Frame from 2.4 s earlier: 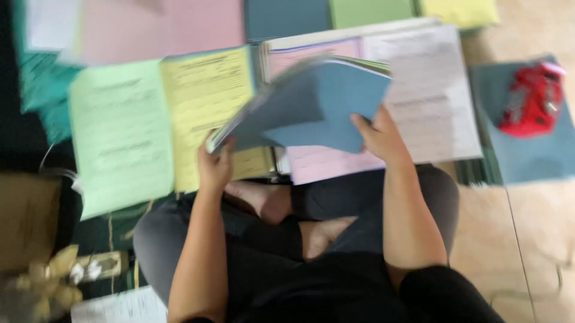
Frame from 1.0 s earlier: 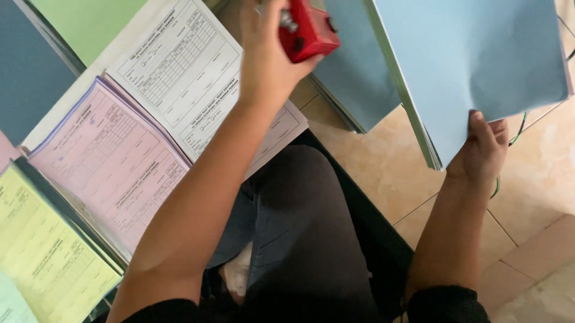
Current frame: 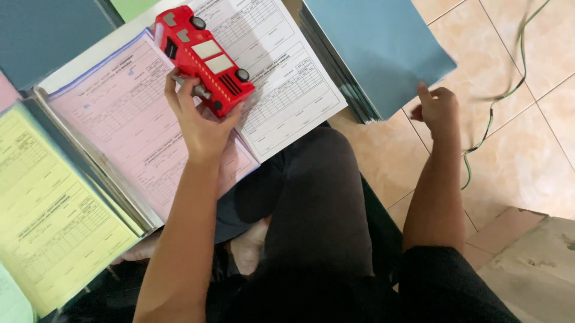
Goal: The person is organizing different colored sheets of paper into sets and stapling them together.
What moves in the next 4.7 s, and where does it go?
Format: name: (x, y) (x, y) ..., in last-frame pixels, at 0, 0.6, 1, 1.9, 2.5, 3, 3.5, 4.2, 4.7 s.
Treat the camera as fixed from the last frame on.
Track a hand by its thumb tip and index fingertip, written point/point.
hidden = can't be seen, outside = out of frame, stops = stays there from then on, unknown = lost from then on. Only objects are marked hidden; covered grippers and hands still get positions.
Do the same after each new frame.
red toy fire truck: (205, 61) (206, 72) (209, 76) (416, 22) (422, 59) stops
stack of collated colored forms: (382, 49) (421, 68) stops
blue sheet with gathered forms: (382, 47) (389, 45) (388, 49) (436, 39) (299, 166) (195, 232) (394, 114) (282, 81) (279, 67)
left hand: (243, 104)/(198, 81) (250, 110)/(207, 86) (250, 110)/(207, 87) (390, 57)/(416, 23) (268, 222)/(253, 187) (196, 264)/(197, 235) (228, 265)/(231, 254) (291, 159)/(279, 154) (289, 156)/(287, 149)
right hand: (422, 87)/(429, 95) (375, 104)/(389, 93) (389, 98)/(397, 94) (419, 97)/(420, 97) (295, 276)/(305, 274) (263, 272)/(242, 261) (404, 179)/(406, 146) (329, 126)/(301, 121) (311, 139)/(303, 113)

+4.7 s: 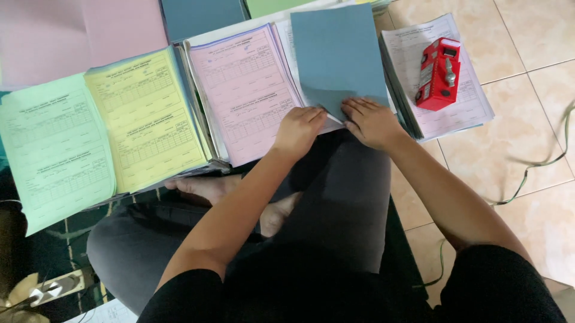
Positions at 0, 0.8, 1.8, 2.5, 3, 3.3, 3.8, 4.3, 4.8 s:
blue sheet with gathered forms: (339, 61) (336, 66) (266, 116) (265, 97) (285, 71) (279, 86) (271, 85) (258, 89) (267, 106)
left hand: (325, 120)/(326, 115) (262, 234)/(255, 239) (190, 131)/(141, 110) (187, 120)/(155, 101) (277, 163)/(263, 147) (277, 154)/(267, 157) (272, 158)/(261, 157) (278, 163)/(265, 156) (272, 163)/(268, 165)
right hand: (344, 122)/(343, 104) (353, 111)/(354, 108) (334, 116)/(334, 112) (322, 109)/(324, 100) (301, 115)/(286, 102) (295, 135)/(284, 128) (292, 137)/(285, 135) (287, 141)/(279, 137) (294, 155)/(285, 143)

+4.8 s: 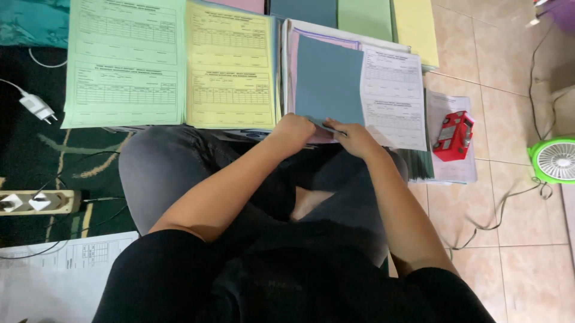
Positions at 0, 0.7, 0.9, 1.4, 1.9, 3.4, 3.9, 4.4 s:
blue sheet with gathered forms: (329, 83) (332, 62) (305, 10) (230, 36) (228, 41) (143, 25) (181, 40) (278, 62)
left hand: (305, 135)/(300, 136) (257, 101)/(256, 91) (206, 112)/(202, 95) (203, 106)/(205, 98) (199, 109)/(204, 98) (109, 97)/(110, 92) (175, 91)/(170, 68) (391, 144)/(384, 136)
right hand: (335, 133)/(327, 121) (352, 108)/(363, 105) (328, 64)/(324, 53) (245, 92)/(235, 82) (238, 96)/(232, 87) (157, 82)/(153, 76) (213, 59)/(215, 61) (479, 90)/(476, 69)

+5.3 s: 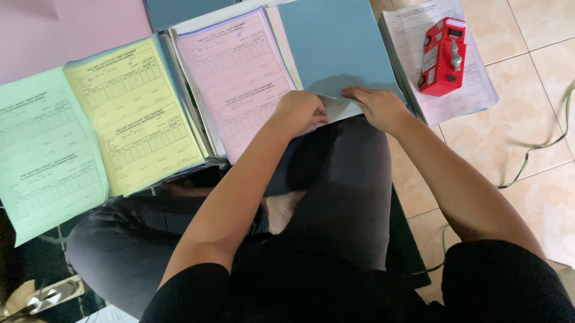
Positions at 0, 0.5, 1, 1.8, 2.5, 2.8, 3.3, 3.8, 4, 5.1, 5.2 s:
blue sheet with gathered forms: (337, 45) (339, 34) (225, 84) (111, 83) (112, 89) (109, 88) (113, 71) (27, 130) (33, 131) (342, 42) (347, 44)
left hand: (321, 122)/(320, 117) (292, 107)/(287, 101) (237, 155)/(230, 157) (152, 167)/(144, 149) (137, 153)/(131, 156) (147, 164)/(130, 157) (73, 176)/(53, 162) (57, 212)/(44, 198) (42, 212)/(40, 203) (341, 122)/(328, 117) (340, 120)/(328, 117)
right hand: (357, 102)/(348, 95) (369, 81)/(367, 69) (257, 135)/(246, 125) (164, 131)/(151, 127) (156, 156)/(152, 136) (151, 154)/(148, 136) (150, 90)/(151, 68) (80, 168)/(75, 169) (88, 173)/(80, 171) (367, 88)/(354, 87) (369, 94)/(357, 89)

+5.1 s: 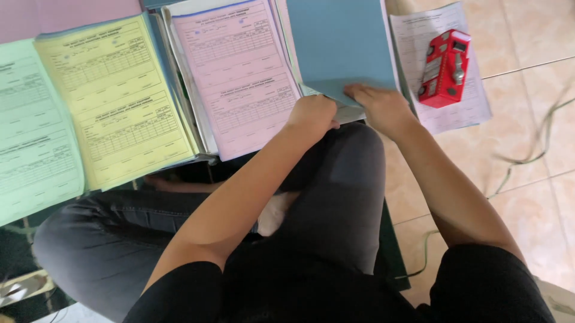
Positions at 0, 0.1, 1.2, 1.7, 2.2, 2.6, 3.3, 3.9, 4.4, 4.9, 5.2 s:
blue sheet with gathered forms: (341, 45) (346, 48) (251, 76) (177, 24) (128, 75) (131, 70) (36, 111) (45, 121) (236, 87) (386, 60) (383, 63)
left hand: (334, 124)/(322, 119) (334, 122)/(323, 119) (249, 153)/(239, 155) (158, 150)/(146, 137) (143, 153)/(137, 149) (63, 136)/(64, 132) (43, 189)/(33, 175) outside (375, 130)/(363, 129) (373, 136)/(359, 130) (369, 129)/(359, 129)
right hand: (363, 94)/(350, 91) (364, 100)/(353, 93) (284, 130)/(268, 120) (231, 64)/(221, 55) (171, 132)/(161, 121) (172, 100)/(178, 93) (73, 160)/(67, 159) (84, 153)/(90, 152) (427, 50)/(427, 45) (400, 109)/(387, 105) (397, 112)/(388, 107)

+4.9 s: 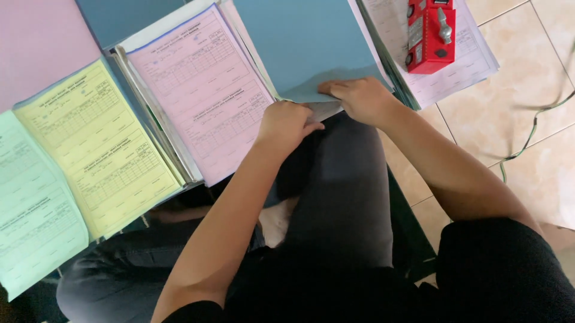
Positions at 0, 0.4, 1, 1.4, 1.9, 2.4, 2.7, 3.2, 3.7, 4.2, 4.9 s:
blue sheet with gathered forms: (307, 43) (306, 47) (174, 89) (161, 111) (171, 110) (173, 110) (171, 109) (169, 99) (166, 108) (172, 98) (173, 101)
left hand: (317, 130)/(304, 126) (312, 123)/(303, 125) (199, 188)/(187, 175) (198, 175)/(193, 184) (199, 171)/(195, 181) (203, 173)/(198, 179) (203, 173)/(198, 179) (196, 172)/(195, 173) (202, 171)/(194, 174) (207, 188)/(199, 172) (200, 183)/(198, 173)
right hand: (339, 93)/(325, 91) (336, 97)/(326, 93) (223, 112)/(201, 104) (218, 152)/(198, 149) (231, 156)/(210, 144) (233, 158)/(211, 145) (232, 157)/(210, 146) (237, 138)/(226, 130) (220, 151)/(212, 142) (228, 147)/(223, 136) (226, 152)/(222, 139)

